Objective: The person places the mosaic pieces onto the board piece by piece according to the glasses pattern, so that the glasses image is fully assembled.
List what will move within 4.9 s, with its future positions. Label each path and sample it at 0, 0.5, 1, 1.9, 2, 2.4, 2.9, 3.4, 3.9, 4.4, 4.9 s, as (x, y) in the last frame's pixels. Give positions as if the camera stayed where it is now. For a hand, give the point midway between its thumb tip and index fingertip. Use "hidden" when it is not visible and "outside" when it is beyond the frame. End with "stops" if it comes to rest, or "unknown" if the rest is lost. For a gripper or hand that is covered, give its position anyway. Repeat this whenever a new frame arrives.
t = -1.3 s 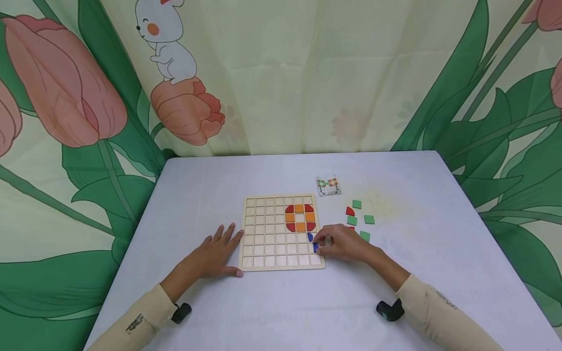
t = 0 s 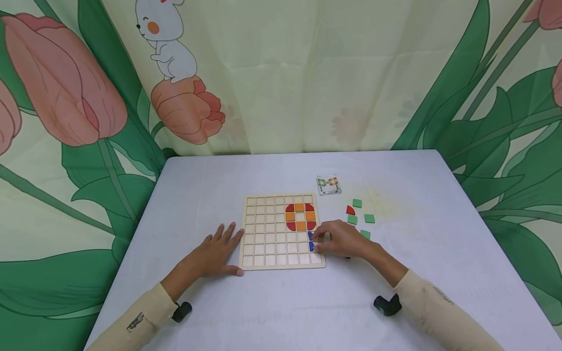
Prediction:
blue semicircle tile: hidden (357, 252) (357, 252) (357, 252) (357, 252) (357, 255) (357, 256) (358, 257) (355, 256) (341, 250) (318, 244)
right hand: (316, 248) (339, 241) (358, 247) (358, 252) (357, 252) (360, 259) (360, 261) (359, 263) (356, 262) (340, 256) (318, 251)

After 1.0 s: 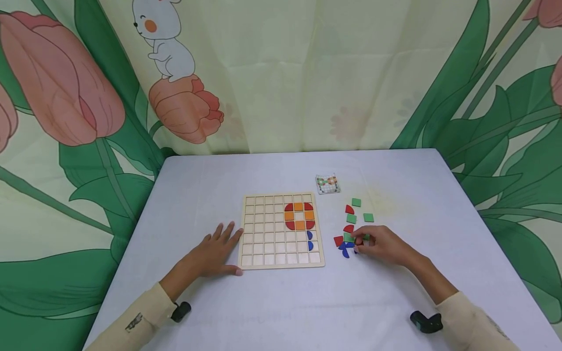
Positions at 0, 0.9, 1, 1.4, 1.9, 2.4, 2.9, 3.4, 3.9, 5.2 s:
blue semicircle tile: (356, 252) (356, 252) (356, 252) (356, 254) (356, 255) (357, 256) (354, 255) (340, 249) (317, 243) (302, 257)
right hand: (357, 246) (357, 251) (356, 251) (358, 258) (359, 260) (358, 262) (355, 261) (339, 256) (317, 250) (304, 260)

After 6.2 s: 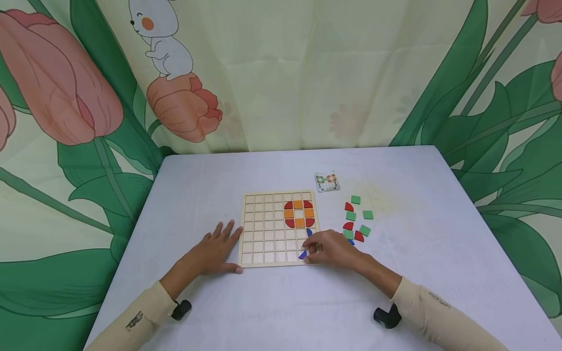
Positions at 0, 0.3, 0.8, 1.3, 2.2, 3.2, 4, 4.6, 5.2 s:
green square tile: (356, 200) (356, 200) (356, 200) (356, 200) (356, 198) (344, 198) (314, 202) (304, 205) (289, 211)
right hand: (306, 257) (315, 250) (341, 219) (358, 199) (358, 200) (345, 198) (317, 204) (307, 207) (291, 212)

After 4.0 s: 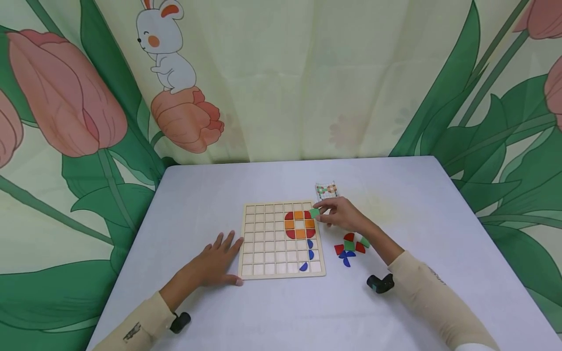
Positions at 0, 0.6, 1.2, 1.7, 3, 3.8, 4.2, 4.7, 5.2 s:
green square tile: (314, 213) (305, 216) (289, 221) (283, 223) (279, 225) stops
right hand: (318, 214) (307, 218) (291, 223) (284, 224) (285, 225) (348, 224) (368, 225) stops

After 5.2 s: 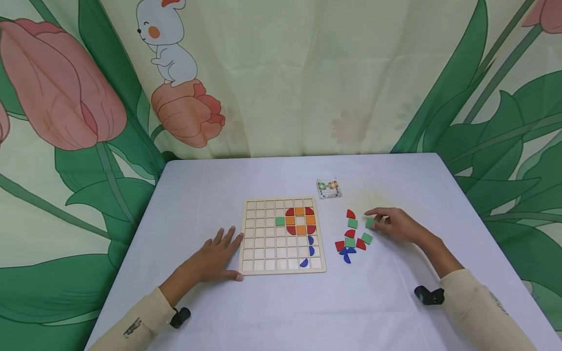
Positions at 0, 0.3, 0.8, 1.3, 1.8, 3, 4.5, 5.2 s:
green square tile: (370, 223) (363, 222) (348, 221) (331, 224) (314, 223) (286, 221) (270, 222) (270, 222)
right hand: (372, 223) (365, 223) (350, 222) (331, 227) (314, 225) (290, 223) (273, 224) (278, 220)

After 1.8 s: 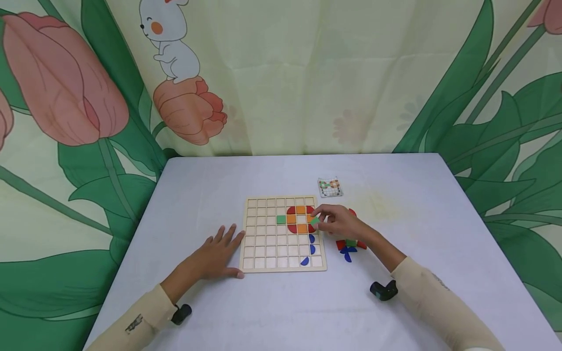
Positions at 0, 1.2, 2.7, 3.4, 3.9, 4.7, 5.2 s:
green square tile: (315, 221) (288, 219) (271, 220) stops
right hand: (315, 223) (291, 222) (274, 222) (279, 218) (311, 214) (354, 210) (354, 212)

